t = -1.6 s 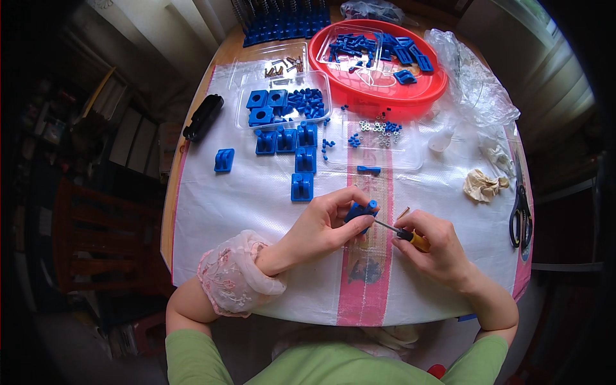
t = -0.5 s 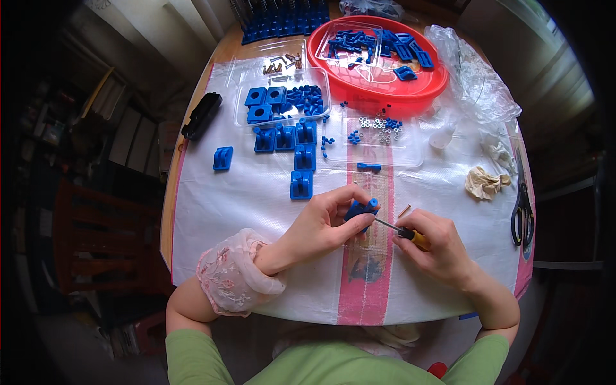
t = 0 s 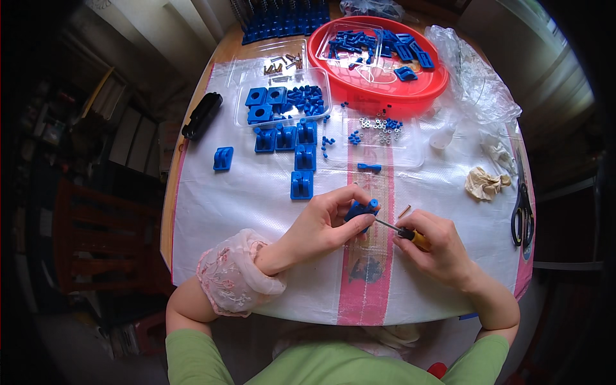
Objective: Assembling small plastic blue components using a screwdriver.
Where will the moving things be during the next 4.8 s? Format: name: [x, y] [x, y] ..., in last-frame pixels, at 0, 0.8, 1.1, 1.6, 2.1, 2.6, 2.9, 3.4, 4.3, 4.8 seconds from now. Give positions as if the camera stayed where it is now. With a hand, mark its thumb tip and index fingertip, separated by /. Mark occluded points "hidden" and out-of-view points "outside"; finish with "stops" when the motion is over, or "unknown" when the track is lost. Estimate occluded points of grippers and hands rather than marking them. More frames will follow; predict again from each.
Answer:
yellow and black screwdriver: [405, 233] [405, 233] [406, 233] [405, 233] [406, 233] [405, 232] [406, 233] [405, 237] [408, 213] [403, 218]
blue plastic bracket with lever: [362, 212] [362, 212] [363, 212] [362, 212] [363, 211] [362, 211] [363, 211] [367, 207] [357, 194] [358, 196]
left hand: [369, 222]/[375, 208] [372, 222]/[374, 209] [369, 222]/[375, 209] [370, 222]/[375, 209] [370, 221]/[375, 208] [369, 221]/[375, 209] [370, 221]/[376, 208] [369, 227]/[382, 206] [353, 189]/[359, 181] [354, 189]/[359, 182]
right hand: [399, 241]/[400, 227] [399, 241]/[400, 227] [399, 241]/[400, 227] [400, 242]/[400, 227] [400, 242]/[400, 227] [399, 241]/[401, 227] [398, 242]/[402, 230] [395, 247]/[402, 239] [407, 226]/[409, 206] [407, 230]/[414, 216]

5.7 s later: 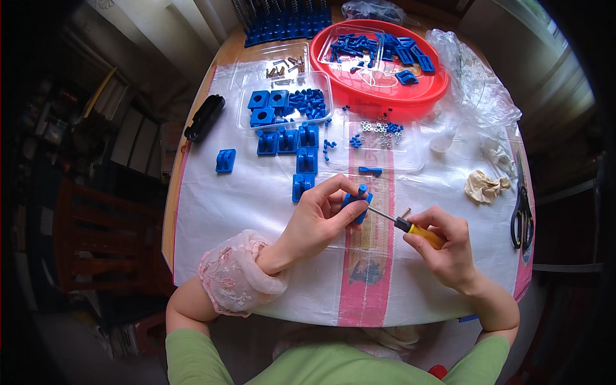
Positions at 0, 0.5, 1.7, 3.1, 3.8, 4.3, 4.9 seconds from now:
right hand: [408, 237]/[412, 226] [404, 238]/[413, 230] [402, 239]/[409, 230] [402, 242]/[402, 238] [400, 241]/[400, 235] [407, 234]/[408, 230] [410, 230]/[411, 225]

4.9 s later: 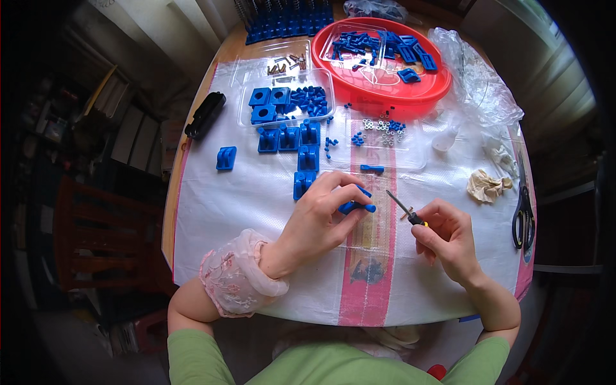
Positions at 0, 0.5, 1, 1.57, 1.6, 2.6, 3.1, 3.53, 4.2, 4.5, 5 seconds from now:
yellow and black screwdriver: [415, 218] [413, 219] [414, 218] [414, 218] [415, 218] [403, 229] stops
blue plastic bracket with lever: [356, 199] [355, 198] [354, 200] [355, 204] [355, 204] [360, 217] [363, 216] stops
left hand: [360, 210]/[367, 203] [360, 207]/[366, 199] [359, 204]/[368, 186] [356, 198]/[359, 185] [356, 198]/[360, 186] [359, 216]/[371, 203] [366, 218]/[372, 203] [358, 212]/[366, 202] stops
right hand: [412, 229]/[413, 224] [411, 230]/[412, 224] [411, 229]/[412, 223] [412, 229]/[413, 223] [411, 229]/[413, 223] [401, 236]/[407, 226] [405, 235]/[411, 226] stops

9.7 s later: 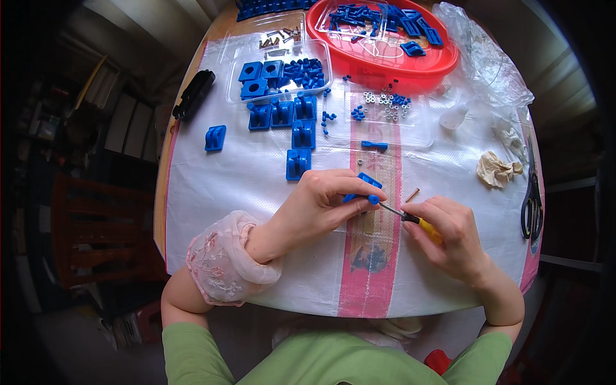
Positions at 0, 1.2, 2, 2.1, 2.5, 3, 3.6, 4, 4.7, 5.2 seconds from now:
right hand: [409, 226]/[409, 211] [409, 227]/[421, 220] [411, 220]/[417, 206] [409, 222]/[416, 206] [409, 225]/[418, 213] [411, 217]/[415, 210] [414, 216]/[416, 211] [411, 219]/[414, 207] [411, 222]/[411, 210] [411, 223]/[410, 210]

